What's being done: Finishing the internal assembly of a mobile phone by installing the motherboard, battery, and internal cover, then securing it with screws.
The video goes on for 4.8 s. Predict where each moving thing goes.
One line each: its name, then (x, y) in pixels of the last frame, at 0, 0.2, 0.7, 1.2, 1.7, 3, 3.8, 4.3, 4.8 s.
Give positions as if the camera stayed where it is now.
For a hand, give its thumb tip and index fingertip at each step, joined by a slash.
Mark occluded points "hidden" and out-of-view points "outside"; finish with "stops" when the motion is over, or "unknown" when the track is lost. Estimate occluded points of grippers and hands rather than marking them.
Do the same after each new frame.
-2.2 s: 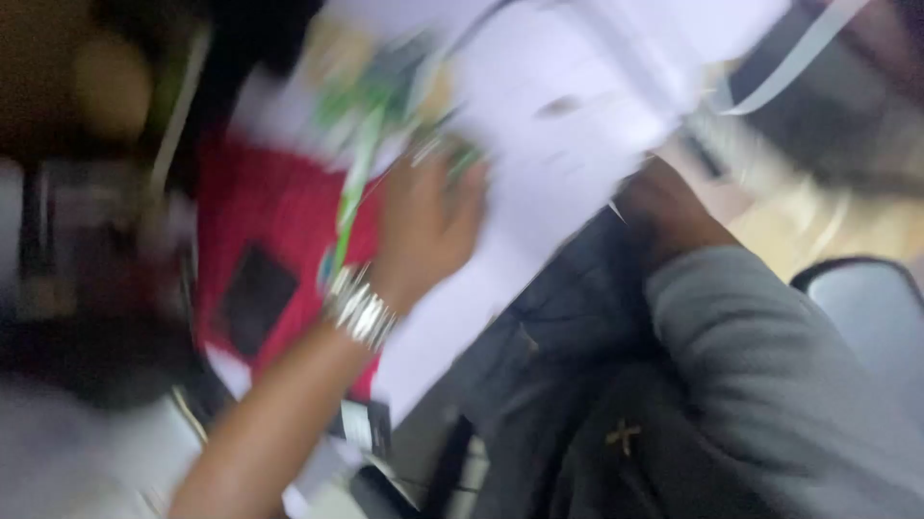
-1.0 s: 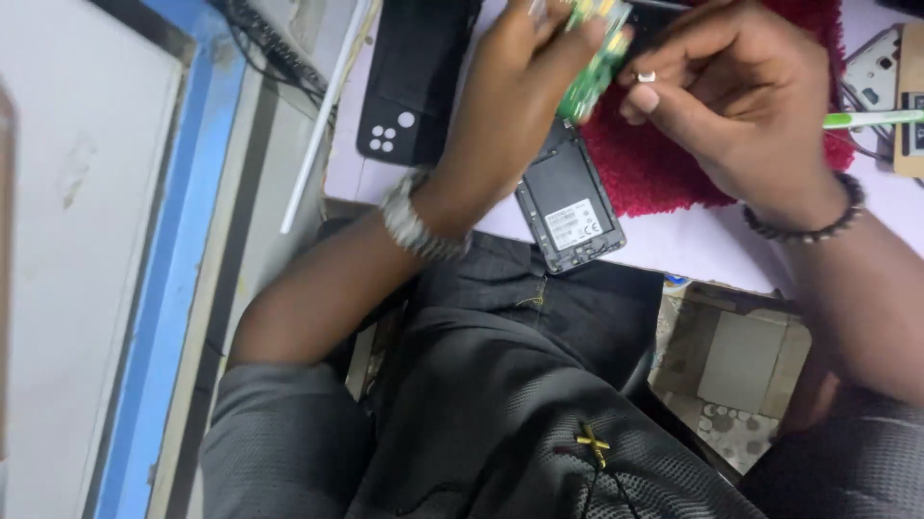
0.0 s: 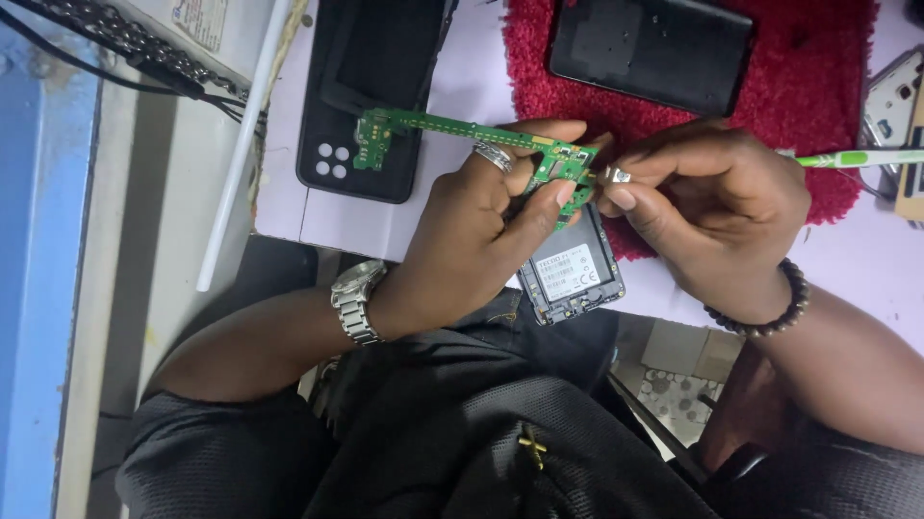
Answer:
green L-shaped motherboard: (560, 169) (561, 174) (553, 175) (557, 174) (573, 188) (565, 184) (569, 187) (569, 190) (579, 182)
tiny camera module: (616, 174) (613, 177) (604, 183) (596, 189) (594, 203) (622, 180) stops
left hand: (566, 192)/(575, 125) (564, 190)/(565, 139) (553, 183)/(541, 116) (569, 194)/(545, 143) (574, 208)/(579, 205) (573, 207)/(567, 160) (574, 212)/(572, 164) (572, 214)/(573, 174) (578, 222)/(590, 184)
right hand: (614, 191)/(637, 163) (632, 174)/(668, 166) (628, 158)/(662, 123) (596, 207)/(627, 187) (593, 222)/(611, 205) (613, 187)/(647, 178) (618, 188)/(651, 178) (619, 188)/(652, 174) (621, 194)/(649, 178)

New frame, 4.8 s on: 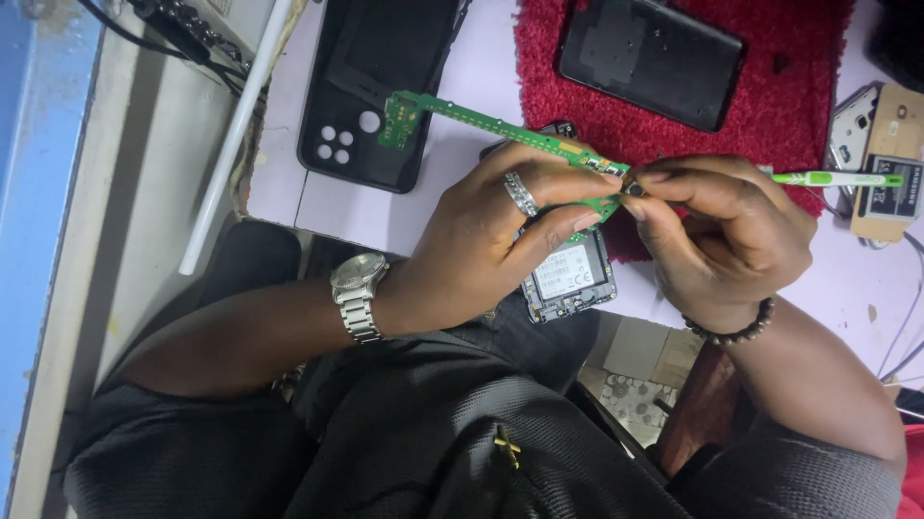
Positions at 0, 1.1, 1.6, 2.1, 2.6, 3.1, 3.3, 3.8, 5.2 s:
green L-shaped motherboard: (595, 180) (590, 185) (597, 200) (646, 176) (642, 185) (632, 187) (647, 184) (654, 207) (647, 159)
left hand: (589, 219)/(607, 182) (586, 217)/(572, 205) (594, 229)/(590, 190) (579, 208)/(601, 163) (537, 185)/(509, 106) (550, 179)/(566, 145) (596, 215)/(606, 156) (572, 213)/(589, 176) (556, 192)/(556, 224)
right hand: (629, 196)/(657, 181) (623, 201)/(653, 189) (637, 199)/(636, 184) (700, 158)/(704, 162) (702, 172)/(710, 170) (688, 166)/(694, 166) (698, 159)/(703, 160) (794, 228)/(737, 121) (691, 193)/(658, 199)

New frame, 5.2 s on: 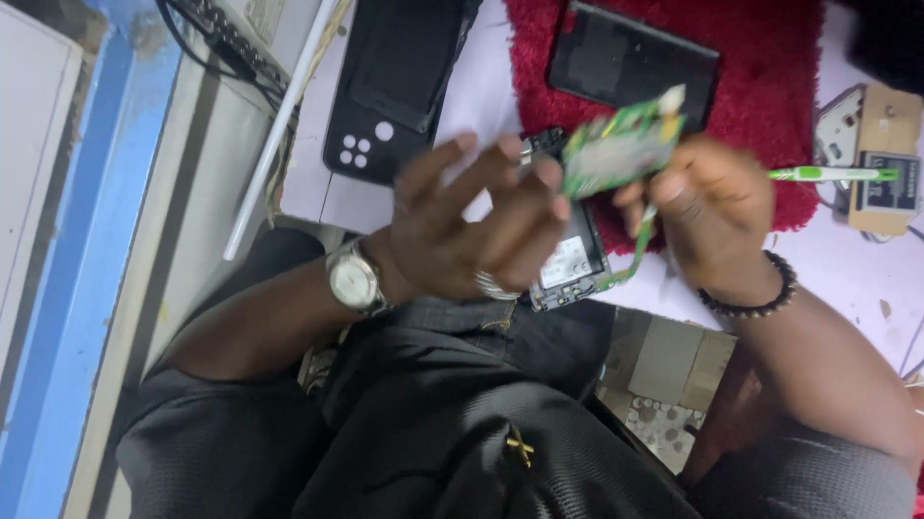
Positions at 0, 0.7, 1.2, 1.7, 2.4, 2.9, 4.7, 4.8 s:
green L-shaped motherboard: (621, 148) (619, 136) (644, 115) (687, 49) (656, 101) (696, 77) (657, 96) (628, 139)
phone chassis with white label: (566, 245) (566, 245) (566, 245) (559, 218) (548, 219) (607, 236) (614, 203) (604, 204)
left hand: (539, 178)/(538, 203) (555, 161)/(543, 113) (531, 124)/(538, 102) (554, 221)/(534, 113) (507, 238)/(498, 170) (576, 277)/(565, 162) (544, 209)/(552, 156) (524, 190)/(522, 143)
right hand: (666, 179)/(641, 189) (658, 162)/(634, 172) (682, 143)/(658, 157) (677, 141)/(673, 101) (592, 179)/(626, 172) (662, 114)/(689, 121) (757, 91)/(747, 129) (686, 154)/(653, 137)

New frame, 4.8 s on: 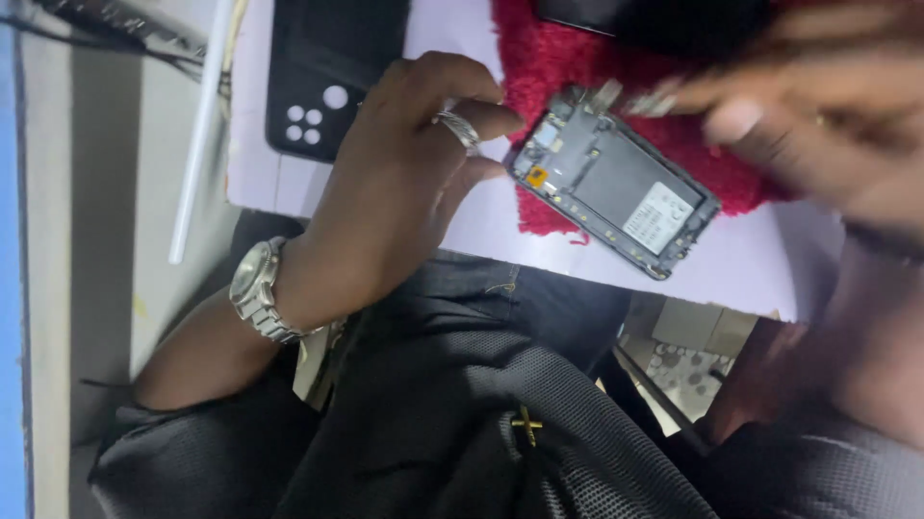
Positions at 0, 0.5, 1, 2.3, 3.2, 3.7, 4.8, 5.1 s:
green L-shaped motherboard: (642, 101) (534, 134) (550, 131) (583, 148) (579, 155) (576, 158) (579, 142) (591, 262)
phone chassis with white label: (614, 183) (614, 183) (614, 183) (610, 197) (619, 199) (619, 199) (593, 197) (595, 303)
left hand: (510, 175)/(503, 119) (472, 136)/(457, 50) (514, 146)/(532, 66) (536, 198)/(552, 90) (539, 178)/(583, 121) (538, 197)/(584, 138) (543, 265)/(553, 196) (547, 311)/(541, 287)
right hand: (717, 120)/(676, 97) (604, 147)/(577, 157) (647, 230)/(617, 170) (624, 141)/(609, 83) (605, 144)/(593, 84) (596, 153)/(591, 95) (532, 215)/(657, 25) (540, 307)/(670, 208)

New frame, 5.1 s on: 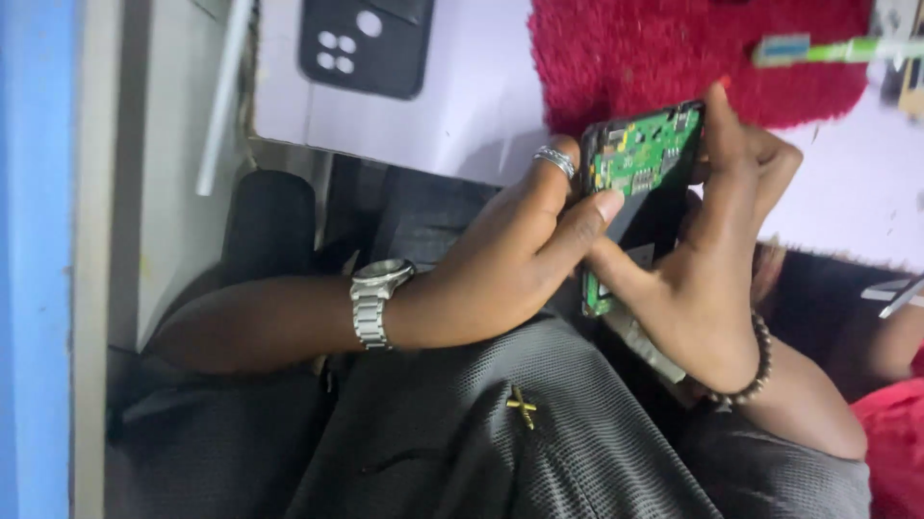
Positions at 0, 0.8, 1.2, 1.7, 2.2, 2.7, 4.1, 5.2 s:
green L-shaped motherboard: (645, 156) (689, 96) (702, 108) (618, 45) (604, 80) (589, 74) (598, 72) (584, 107)
phone chassis with white label: (642, 205) (643, 171) (655, 181) (593, 116) (575, 133) (563, 135) (563, 129) (545, 153)
red fluffy mat: (693, 50) (693, 50) (693, 50) (685, 26) (674, 59) stops
left hand: (609, 203)/(592, 190) (653, 119)/(628, 98) (686, 157)/(656, 64) (599, 98)/(587, 24) (587, 118)/(560, 51) (576, 113)/(565, 42) (584, 85)/(572, 53) (572, 112)/(565, 80)
right hand: (585, 218)/(726, 88) (647, 156)/(682, 28) (655, 148)/(707, 30) (637, 164)/(660, 97) (673, 25)/(674, 8) (596, 97)/(579, 21) (601, 68)/(592, 23) (583, 72)/(594, 61)

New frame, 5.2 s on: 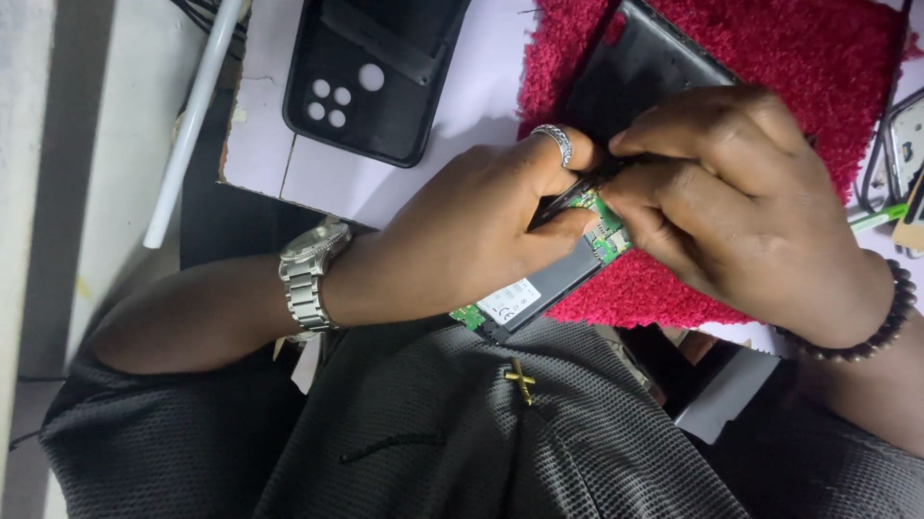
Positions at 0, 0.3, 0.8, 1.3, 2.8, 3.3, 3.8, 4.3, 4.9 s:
green L-shaped motherboard: (601, 223) (602, 230) (599, 231) (604, 235) (591, 238) (594, 244) (605, 237) (604, 235) (593, 243)
phone chassis with white label: (549, 262) (549, 267) (546, 270) (547, 273) (535, 280) stops
left hand: (586, 222)/(585, 184) (589, 229)/(588, 176) (588, 232)/(573, 194) (591, 231)/(581, 188) (572, 224)/(556, 154) (571, 227)/(549, 165) (585, 236)/(569, 173) (583, 233)/(567, 173) (572, 226)/(571, 162)
right hand: (607, 191)/(622, 181) (607, 188)/(622, 181) (606, 187)/(622, 186) (612, 202)/(619, 190) (603, 194)/(597, 180) (609, 205)/(610, 198) (639, 226)/(636, 205) (625, 211)/(616, 188) (636, 203)/(608, 185)

